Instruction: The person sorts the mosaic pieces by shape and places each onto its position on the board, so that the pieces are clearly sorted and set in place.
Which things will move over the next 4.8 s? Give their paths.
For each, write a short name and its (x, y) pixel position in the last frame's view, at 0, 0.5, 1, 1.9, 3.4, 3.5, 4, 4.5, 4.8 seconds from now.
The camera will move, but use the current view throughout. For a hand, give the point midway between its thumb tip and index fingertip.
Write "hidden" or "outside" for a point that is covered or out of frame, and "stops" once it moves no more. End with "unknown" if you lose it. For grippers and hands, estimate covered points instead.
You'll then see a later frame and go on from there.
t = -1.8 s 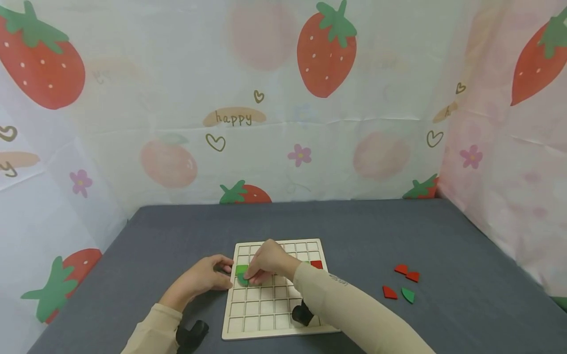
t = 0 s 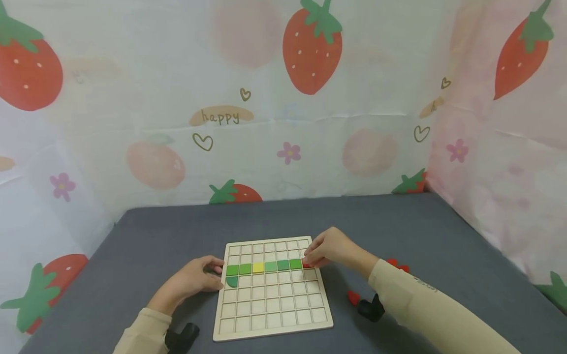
red quarter-circle tile: (353, 298) (353, 298) (353, 298) (353, 297) (337, 279) (337, 278) (318, 272) (285, 272) (270, 273)
right hand: (299, 253) (322, 260) (336, 273) (344, 288) (330, 273) (329, 272) (312, 265) (282, 265) (268, 266)

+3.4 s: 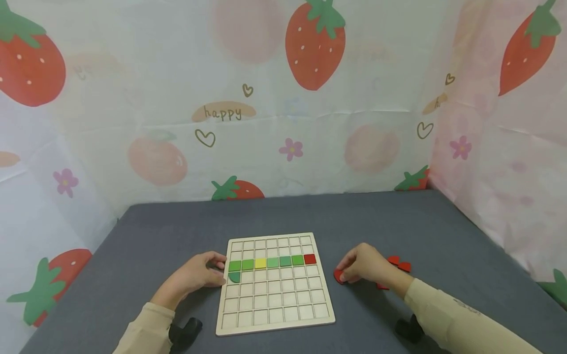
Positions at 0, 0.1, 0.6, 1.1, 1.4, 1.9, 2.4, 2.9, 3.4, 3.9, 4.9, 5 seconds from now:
red quarter-circle tile: (339, 275) (338, 274) (320, 268) (287, 268) (272, 270) (257, 270) (247, 276) stops
right hand: (332, 270) (331, 268) (314, 262) (284, 261) (271, 262) (257, 262) (248, 266) (250, 267) (252, 265) (283, 248) (339, 253) (344, 255)

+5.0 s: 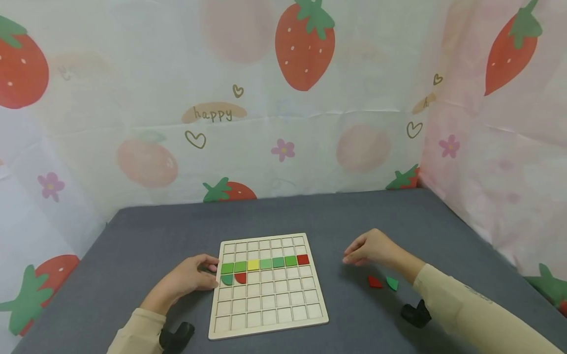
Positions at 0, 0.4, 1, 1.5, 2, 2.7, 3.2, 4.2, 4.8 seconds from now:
red quarter-circle tile: (375, 282) (375, 282) (374, 282) (373, 280) (364, 276) (341, 271) (328, 267) (299, 265) (285, 267)
right hand: (336, 255) (350, 261) (360, 271) (361, 274) (350, 269) (328, 263) (316, 258) (294, 256) (281, 259)

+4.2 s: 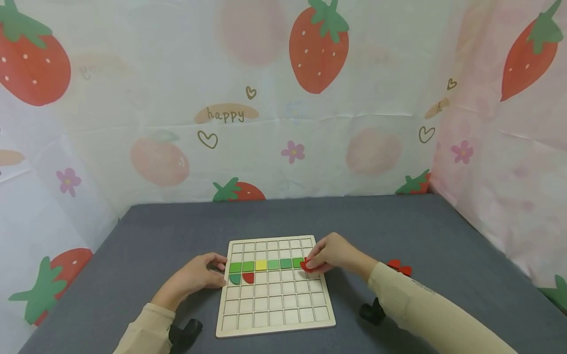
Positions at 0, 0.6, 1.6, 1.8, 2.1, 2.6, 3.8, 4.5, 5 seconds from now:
red quarter-circle tile: (307, 266) (293, 269) (263, 274) stops
right hand: (302, 258) (288, 260) (262, 266) (261, 267) (262, 268) (270, 259) (343, 240) (376, 244) (384, 249)

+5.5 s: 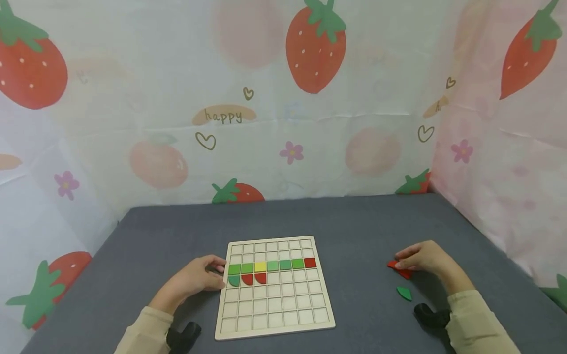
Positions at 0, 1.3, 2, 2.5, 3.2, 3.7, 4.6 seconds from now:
red quarter-circle tile: (394, 265) (391, 257) (374, 260) (355, 265) (335, 264) (331, 261) (304, 267)
right hand: (384, 256) (379, 252) (362, 256) (344, 260) (324, 254) (319, 256) (299, 259)

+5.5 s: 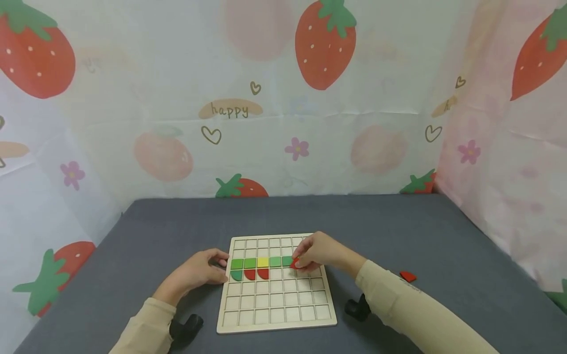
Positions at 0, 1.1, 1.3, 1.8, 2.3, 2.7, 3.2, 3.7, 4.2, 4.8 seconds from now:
red quarter-circle tile: (295, 264) (279, 271) stops
right hand: (289, 256) (276, 262) (275, 263) (276, 264) (277, 265) (277, 265) (293, 252) (334, 247) (371, 251) (396, 263)

